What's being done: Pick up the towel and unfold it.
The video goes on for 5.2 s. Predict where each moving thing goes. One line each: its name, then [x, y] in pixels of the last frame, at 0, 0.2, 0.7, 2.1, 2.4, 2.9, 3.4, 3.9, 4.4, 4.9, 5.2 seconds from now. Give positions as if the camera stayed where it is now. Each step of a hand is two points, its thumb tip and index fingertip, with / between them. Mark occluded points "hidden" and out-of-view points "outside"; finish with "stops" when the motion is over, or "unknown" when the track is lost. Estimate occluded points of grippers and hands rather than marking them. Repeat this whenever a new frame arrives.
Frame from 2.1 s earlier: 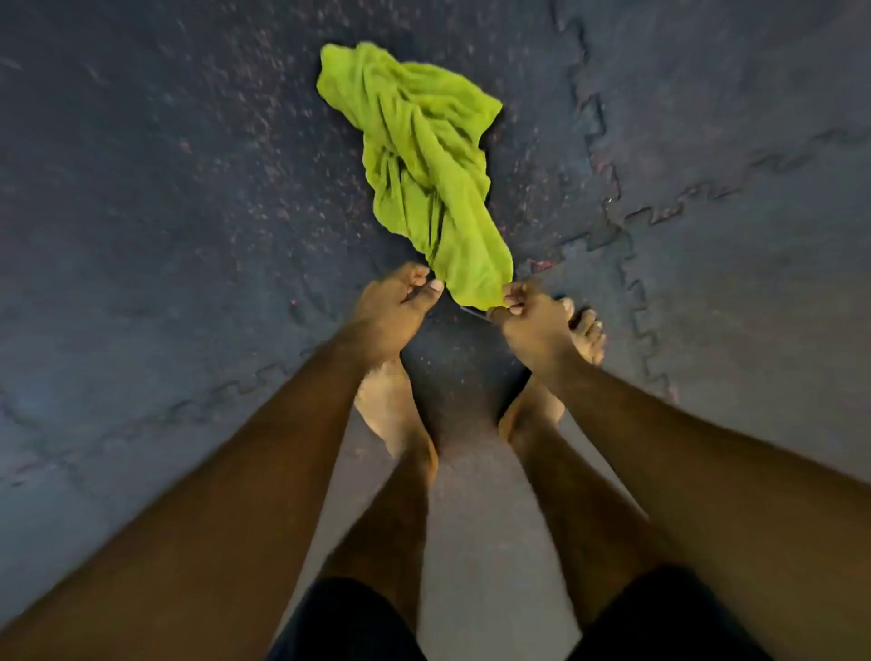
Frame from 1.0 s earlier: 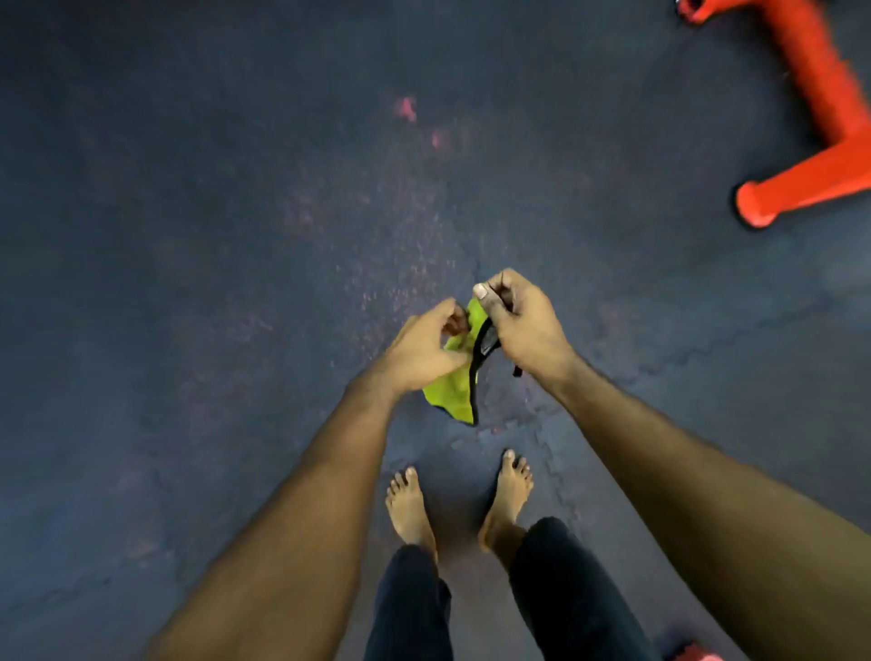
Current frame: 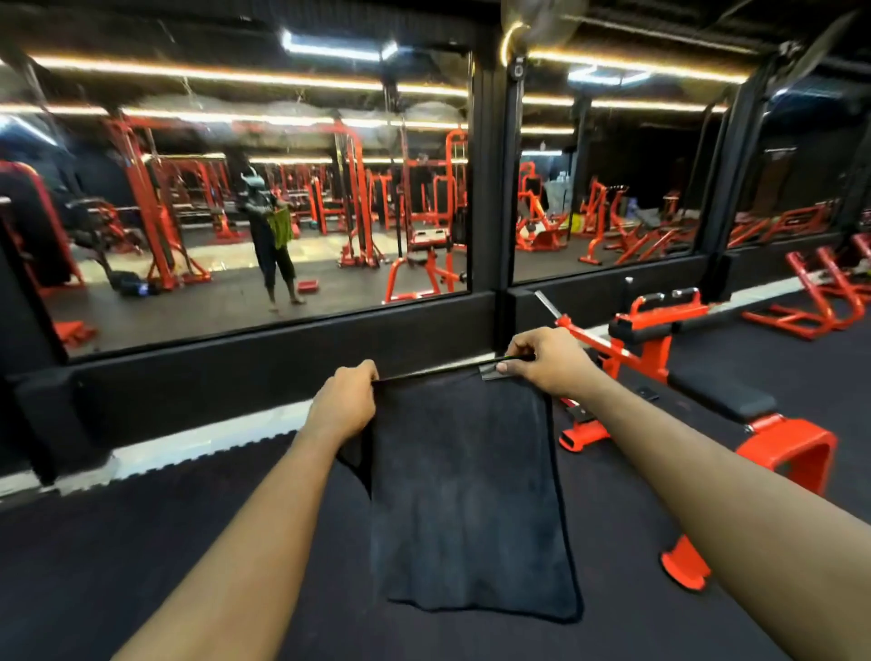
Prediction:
lime-green and dark grey towel: [465, 491] [466, 454] [455, 411] [430, 502] [423, 520] [398, 462] [420, 484] [420, 421] [402, 390] [409, 472] [398, 462]
left hand: [361, 389]/[373, 383] [363, 368]/[369, 363] [367, 294]/[344, 316] [433, 401]/[426, 388] [387, 391]/[412, 392] [345, 379]/[361, 371] [411, 375]/[405, 358] [400, 283]/[396, 295] [268, 270]/[258, 279] [294, 378]/[283, 385] [388, 385]/[373, 400]
right hand: [501, 368]/[516, 369] [523, 349]/[540, 352] [546, 309]/[556, 313] [423, 384]/[438, 374] [432, 426]/[446, 417] [450, 376]/[449, 375] [411, 343]/[422, 347] [438, 440]/[437, 435] [494, 385]/[502, 407] [472, 390]/[502, 400] [407, 393]/[411, 386]

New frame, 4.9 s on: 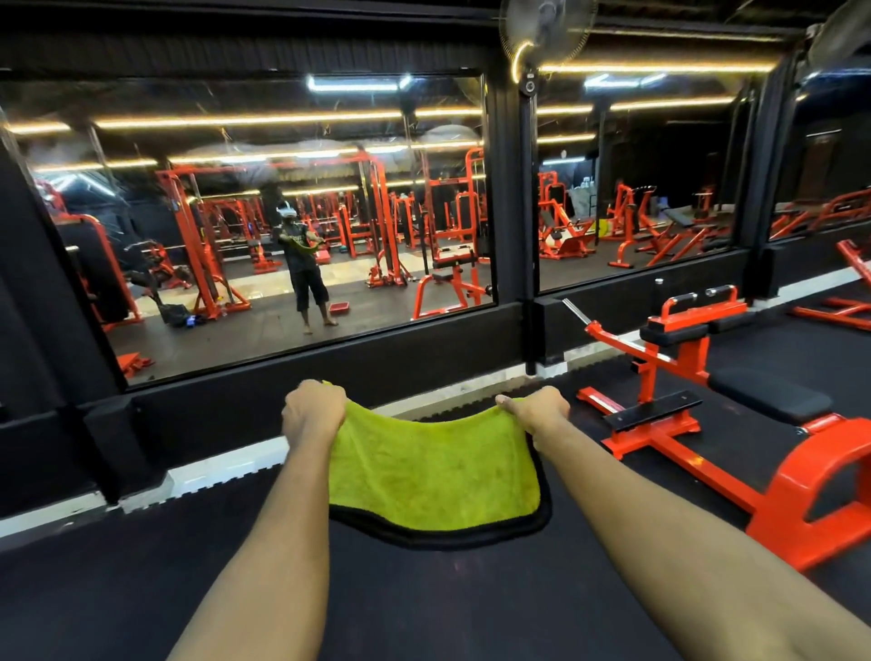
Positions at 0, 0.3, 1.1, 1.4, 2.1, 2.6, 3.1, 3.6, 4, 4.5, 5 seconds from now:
lime-green and dark grey towel: [435, 477] [424, 467] [448, 456] [428, 485] [417, 527] [261, 562] outside outside outside outside outside
left hand: [325, 391]/[316, 399] [411, 394]/[398, 409] [408, 454]/[407, 452] [401, 426]/[403, 434] [347, 515]/[374, 472] [193, 584]/[201, 572] outside outside outside outside outside
right hand: [494, 397]/[524, 405] [430, 401]/[434, 395] [472, 397]/[460, 386] [467, 429]/[481, 411] [413, 467]/[390, 466] [240, 493]/[230, 501] [30, 500]/[23, 495] outside outside outside outside

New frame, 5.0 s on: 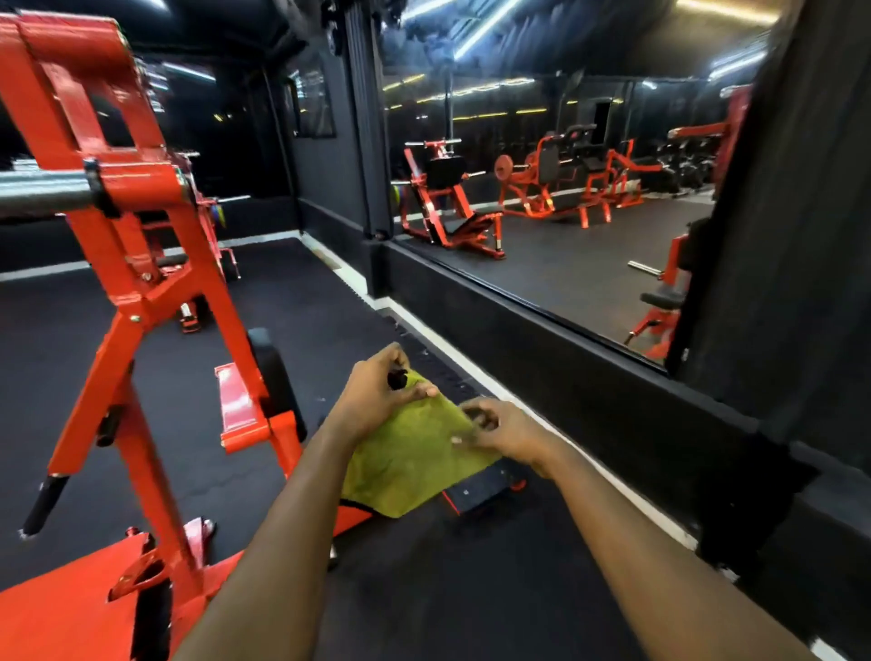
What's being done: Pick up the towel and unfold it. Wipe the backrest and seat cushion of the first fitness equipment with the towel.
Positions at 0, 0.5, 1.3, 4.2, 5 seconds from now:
lime-green and dark grey towel: [408, 452] [396, 344] [363, 277] hidden hidden
left hand: [436, 388]/[400, 377] [378, 322]/[352, 317] [326, 242]/[326, 255] unknown
right hand: [452, 440]/[457, 423] [419, 332]/[420, 328] [374, 265]/[368, 268] unknown

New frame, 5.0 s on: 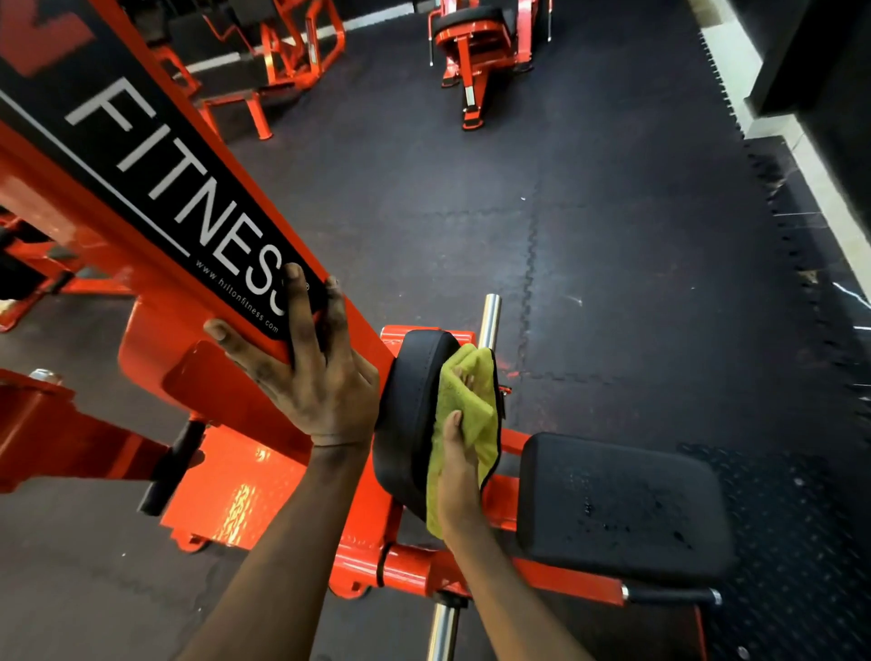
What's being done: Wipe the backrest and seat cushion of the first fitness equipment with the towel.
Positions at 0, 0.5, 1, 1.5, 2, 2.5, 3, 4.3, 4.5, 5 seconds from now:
lime-green and dark grey towel: hidden hidden [479, 462] [485, 469] [484, 479] [497, 421] [501, 432] [489, 470] [493, 446] [492, 473]

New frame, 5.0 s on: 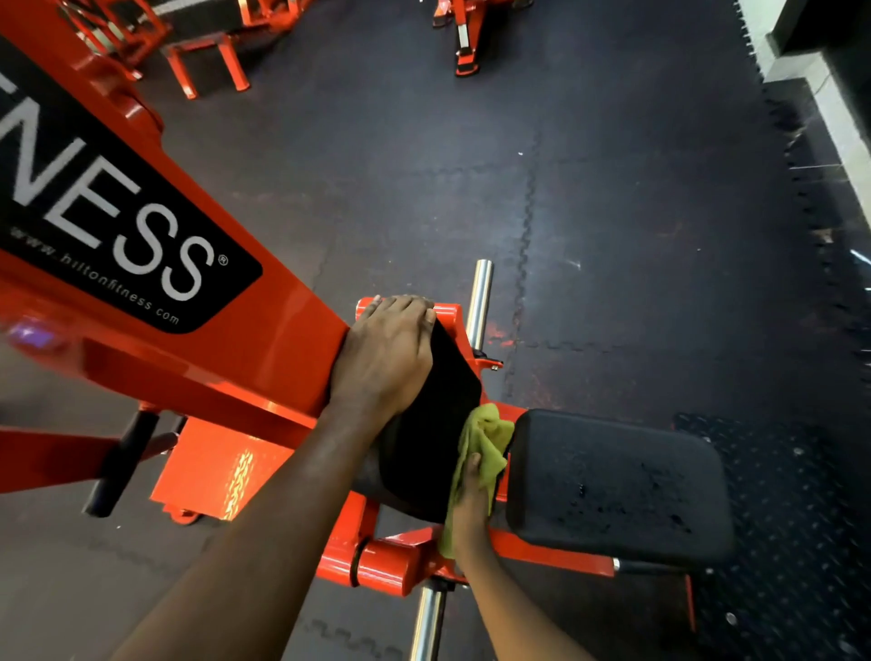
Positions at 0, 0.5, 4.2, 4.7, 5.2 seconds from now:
lime-green and dark grey towel: [479, 457] [484, 407] [437, 345] [444, 346] [451, 347]
right hand: [463, 449]/[463, 445] [454, 404]/[457, 396] [366, 325]/[379, 309] unknown

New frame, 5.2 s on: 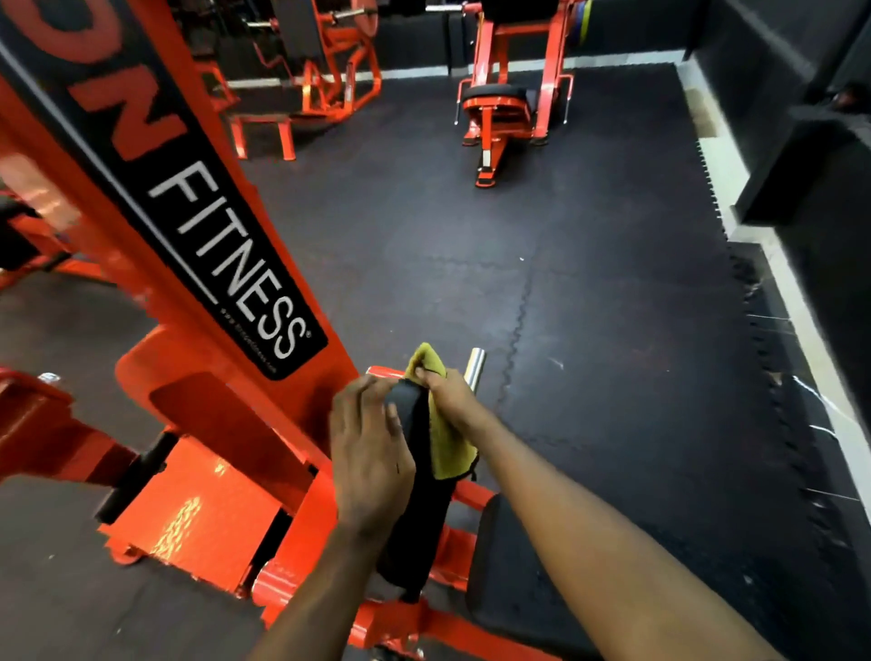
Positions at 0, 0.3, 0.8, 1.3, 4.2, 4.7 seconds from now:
lime-green and dark grey towel: [444, 423] [463, 452] [462, 452] [458, 445] hidden [431, 590]
left hand: [383, 403]/[387, 379] [406, 398]/[411, 381] [414, 391]/[419, 388] [411, 392]/[417, 388] [405, 398]/[415, 390] [389, 428]/[408, 390]
right hand: [415, 377]/[412, 386] [436, 399]/[430, 402] [440, 414]/[435, 414] [442, 415]/[436, 412] unknown

